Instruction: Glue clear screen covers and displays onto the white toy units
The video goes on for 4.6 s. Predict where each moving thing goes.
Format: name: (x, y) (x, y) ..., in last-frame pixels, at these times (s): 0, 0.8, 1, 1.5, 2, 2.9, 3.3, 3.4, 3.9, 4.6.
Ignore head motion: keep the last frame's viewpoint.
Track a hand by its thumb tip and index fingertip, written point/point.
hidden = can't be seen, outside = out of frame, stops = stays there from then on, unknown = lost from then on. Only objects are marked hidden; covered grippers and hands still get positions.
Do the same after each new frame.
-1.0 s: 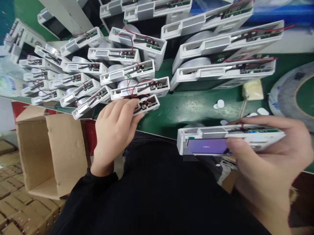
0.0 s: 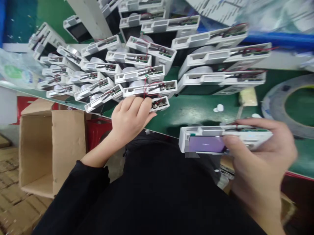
white toy camera: (225, 140) (252, 156) (256, 163) (246, 159) (242, 157) (215, 128) (215, 128) (215, 128) (224, 122) (209, 125)
white toy camera: (150, 106) (139, 109) stops
left hand: (158, 115)/(153, 103) (227, 145)/(229, 120) (235, 158)/(230, 134) (234, 155)/(225, 135) (217, 172)/(223, 132) (187, 136)/(191, 112) (186, 135)/(192, 113) (184, 135)/(191, 113) (183, 129)/(186, 103) (181, 128)/(181, 95)
right hand: (209, 132)/(233, 123) (272, 158)/(279, 127) (232, 176)/(296, 131) (229, 169)/(274, 130) (228, 170)/(263, 132) (247, 124)/(243, 112) (244, 119)/(227, 116) (248, 119)/(227, 116) (268, 116)/(252, 103) outside

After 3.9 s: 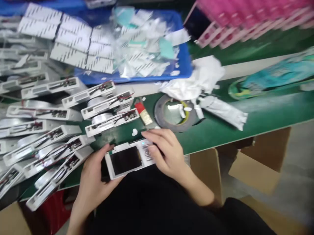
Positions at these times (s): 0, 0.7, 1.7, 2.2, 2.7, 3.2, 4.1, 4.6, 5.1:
clear black-edged screen cover: hidden hidden hidden hidden (67, 44) (82, 41) (76, 43) (84, 6) hidden
teal backing film: hidden hidden hidden hidden (67, 44) (82, 41) (76, 43) (84, 6) hidden
left hand: (120, 165)/(110, 143) (119, 163)/(101, 140) (125, 192)/(112, 148) outside (61, 44)/(45, 22) (70, 63)/(63, 45) (61, 75)/(56, 58) (48, 75)/(40, 58) unknown
right hand: (150, 145)/(140, 137) (190, 127)/(183, 125) (83, 59)/(83, 59) (60, 76)/(59, 61) (65, 47)/(68, 33) (69, 31)/(75, 23) (60, 35)/(66, 26) outside unknown

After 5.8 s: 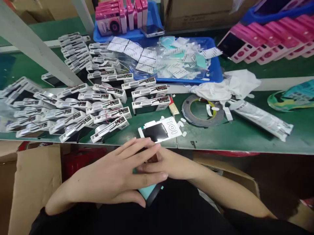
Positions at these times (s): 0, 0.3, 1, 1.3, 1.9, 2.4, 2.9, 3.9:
clear black-edged screen cover: (149, 188) (145, 192) (144, 152) (145, 160) (146, 157) (143, 152) (145, 160) (111, 156)
teal backing film: (147, 188) (144, 192) (143, 152) (144, 160) (148, 157) (145, 155) (147, 161) (133, 170)
left hand: (146, 205)/(170, 179) (146, 201)/(164, 188) (141, 168)/(150, 138) (142, 179)/(151, 148) (145, 175)/(146, 143) (138, 166)/(144, 141) (142, 181)/(149, 148) (121, 164)/(106, 144)
right hand: (134, 171)/(123, 154) (138, 175)/(127, 150) (162, 148)/(158, 145) (157, 148)/(154, 151) (158, 154)/(153, 154) (153, 149)/(151, 148) (156, 147)/(152, 150) (149, 168)/(150, 175)

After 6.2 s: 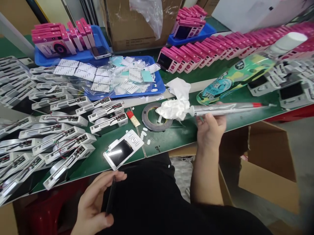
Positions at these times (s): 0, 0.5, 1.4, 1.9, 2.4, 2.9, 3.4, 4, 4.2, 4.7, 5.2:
clear black-edged screen cover: (111, 196) (111, 190) (167, 158) (186, 126) (181, 124) (168, 144) (170, 144) (181, 130) (188, 128) (176, 127) (169, 128)
silver glue tube: (228, 108) (233, 103) (248, 86) (263, 112) (267, 112) (257, 116) (247, 115) (239, 107) (239, 109) (245, 111) (253, 119)
crumpled white tissue: (174, 109) (174, 106) (176, 97) (186, 115) (187, 119) (184, 121) (184, 121) (184, 121) (184, 121) (184, 121) (190, 124)
left hand: (110, 217)/(113, 175) (113, 211)/(114, 170) (165, 163)/(177, 142) (191, 118)/(187, 116) (189, 118)/(181, 116) (164, 131)/(174, 130) (167, 129)/(176, 133) (182, 115)/(186, 122) (193, 114)/(194, 122) (173, 109)/(181, 119) (163, 109)/(174, 120)

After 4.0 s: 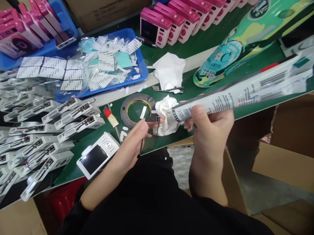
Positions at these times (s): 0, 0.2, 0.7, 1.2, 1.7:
clear black-edged screen cover: (150, 134) (154, 135) (142, 133) (138, 132) (143, 131)
silver glue tube: (238, 93) (240, 95) (251, 98) (262, 110) (253, 105)
crumpled white tissue: (167, 114) (167, 114) (167, 114) (171, 121) (171, 123)
left hand: (147, 117)/(161, 121) (153, 118)/(169, 122) (134, 111)/(154, 119) (126, 109)/(148, 119) (136, 108)/(156, 121)
right hand: (192, 101)/(201, 107) (201, 101)/(200, 111) (207, 104)/(206, 111) (233, 108)/(219, 100) (221, 108)/(212, 94)

